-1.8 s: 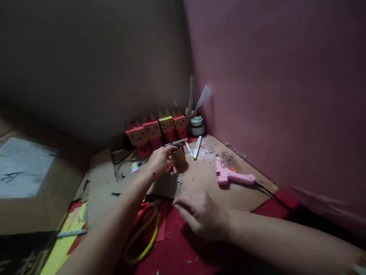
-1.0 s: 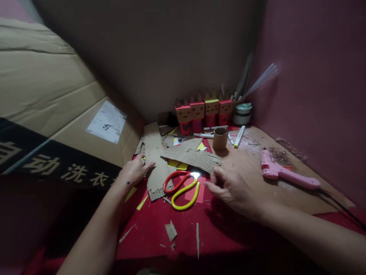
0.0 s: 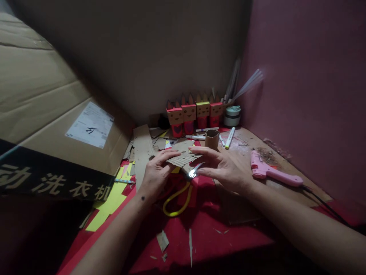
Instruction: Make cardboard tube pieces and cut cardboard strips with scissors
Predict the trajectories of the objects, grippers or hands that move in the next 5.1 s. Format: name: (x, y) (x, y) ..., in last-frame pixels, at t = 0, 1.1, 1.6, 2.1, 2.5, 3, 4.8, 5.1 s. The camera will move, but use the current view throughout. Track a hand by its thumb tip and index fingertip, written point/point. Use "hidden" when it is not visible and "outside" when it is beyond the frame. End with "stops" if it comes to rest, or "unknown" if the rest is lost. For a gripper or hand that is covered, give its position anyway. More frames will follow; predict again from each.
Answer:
corrugated cardboard strip with red label: (183, 157) (185, 157) (194, 151) (195, 150) (188, 153) (182, 166) (197, 163) (194, 163)
left hand: (175, 162)/(182, 155) (182, 169)/(184, 169) (186, 177)/(191, 174) (187, 177)/(189, 174) (185, 172)/(182, 172) (182, 170)/(182, 166) (185, 182)/(181, 173) (181, 178)/(180, 179)
right hand: (199, 173)/(192, 151) (194, 164)/(193, 159) (200, 158)/(215, 124) (199, 152)/(194, 145) (193, 164)/(189, 158) (202, 182)/(178, 172) unknown

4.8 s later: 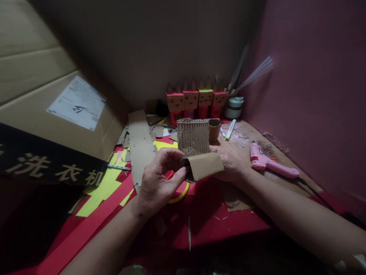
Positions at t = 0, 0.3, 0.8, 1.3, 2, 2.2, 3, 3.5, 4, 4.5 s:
corrugated cardboard strip with red label: (197, 151) (194, 152) (191, 150) (193, 151) (190, 152) (191, 151) (192, 142) (195, 143) (196, 146) (190, 154)
left hand: (187, 169)/(183, 160) (182, 165)/(181, 166) (185, 163)/(177, 160) (180, 165)/(177, 162) (191, 167)/(186, 157) (190, 169)/(188, 165) (213, 184)/(208, 147) (210, 179)/(206, 147) (188, 160)/(187, 151) (194, 169)/(192, 160)

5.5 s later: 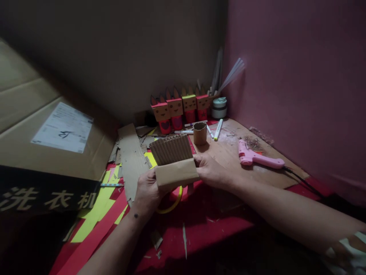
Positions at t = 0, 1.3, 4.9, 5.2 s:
corrugated cardboard strip with red label: (174, 163) (180, 160) (185, 174) (186, 176)
red and yellow scissors: (170, 196) (170, 196) hidden (149, 208)
left hand: (176, 183)/(173, 175) (167, 172)/(157, 155) unknown
right hand: (181, 176)/(176, 173) (182, 173)/(178, 172) (191, 174)/(180, 167) (192, 176)/(182, 168)

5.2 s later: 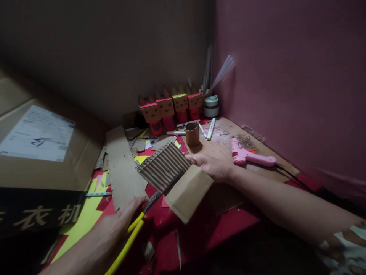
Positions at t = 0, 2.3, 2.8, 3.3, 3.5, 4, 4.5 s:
corrugated cardboard strip with red label: (177, 181) (186, 189) (185, 174) (177, 174) (180, 176) (183, 179) (184, 183)
red and yellow scissors: (138, 218) hidden (135, 182) stops
right hand: (184, 181)/(173, 173) (182, 179)/(178, 177) (183, 172)/(178, 163) (182, 177)/(173, 157) (188, 174)/(181, 167) (190, 169)/(188, 169) (193, 172)/(188, 168)

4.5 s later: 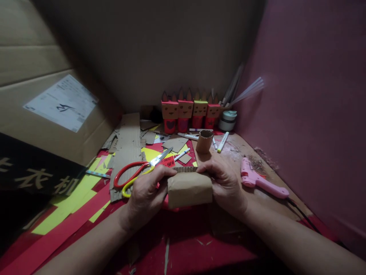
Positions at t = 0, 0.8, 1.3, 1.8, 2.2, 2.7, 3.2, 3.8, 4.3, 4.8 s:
corrugated cardboard strip with red label: (190, 188) (187, 188) (191, 192) (192, 192) (191, 188) (192, 187) (190, 198) (188, 195) (190, 197) (190, 198)
left hand: (169, 181)/(176, 177) (167, 179)/(174, 178) (170, 181)/(177, 183) (179, 184)/(176, 188) (180, 183)/(175, 188) (177, 186)/(172, 187) (180, 183)/(185, 182) (171, 181)/(182, 182) (178, 184)/(183, 180) (177, 186)/(184, 186)
right hand: (200, 179)/(198, 175) (194, 182)/(193, 167) (198, 180)/(205, 179) (196, 183)/(202, 165) (193, 183)/(189, 174) (193, 185)/(192, 176) (202, 193)/(195, 169) (194, 189)/(182, 178) (198, 190)/(183, 180) (195, 193)/(183, 182)

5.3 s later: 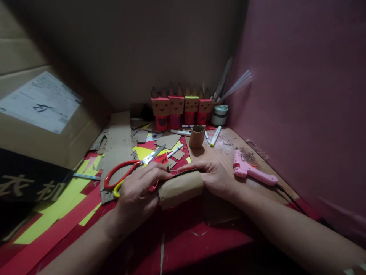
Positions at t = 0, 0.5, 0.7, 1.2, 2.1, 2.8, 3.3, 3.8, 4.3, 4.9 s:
corrugated cardboard strip with red label: (181, 189) (180, 189) (179, 186) (184, 184) (183, 164) (179, 164) (177, 163) (178, 168) (182, 167) (181, 167)
left hand: (165, 180)/(172, 180) (167, 181)/(172, 178) (162, 178)/(170, 179) (170, 197)/(177, 192) (174, 169)/(175, 171) (172, 166)/(177, 166) (171, 167)/(175, 164) (172, 169)/(176, 167) (167, 165)/(175, 169) (170, 165)/(176, 167)
right hand: (188, 179)/(177, 169) (190, 177)/(178, 173) (193, 172)/(183, 163) (185, 174)/(190, 179) (191, 160)/(189, 163) (190, 162)/(187, 169) (191, 159)/(192, 165) (187, 165)/(191, 170) (191, 162)/(200, 166) (190, 162)/(199, 166)

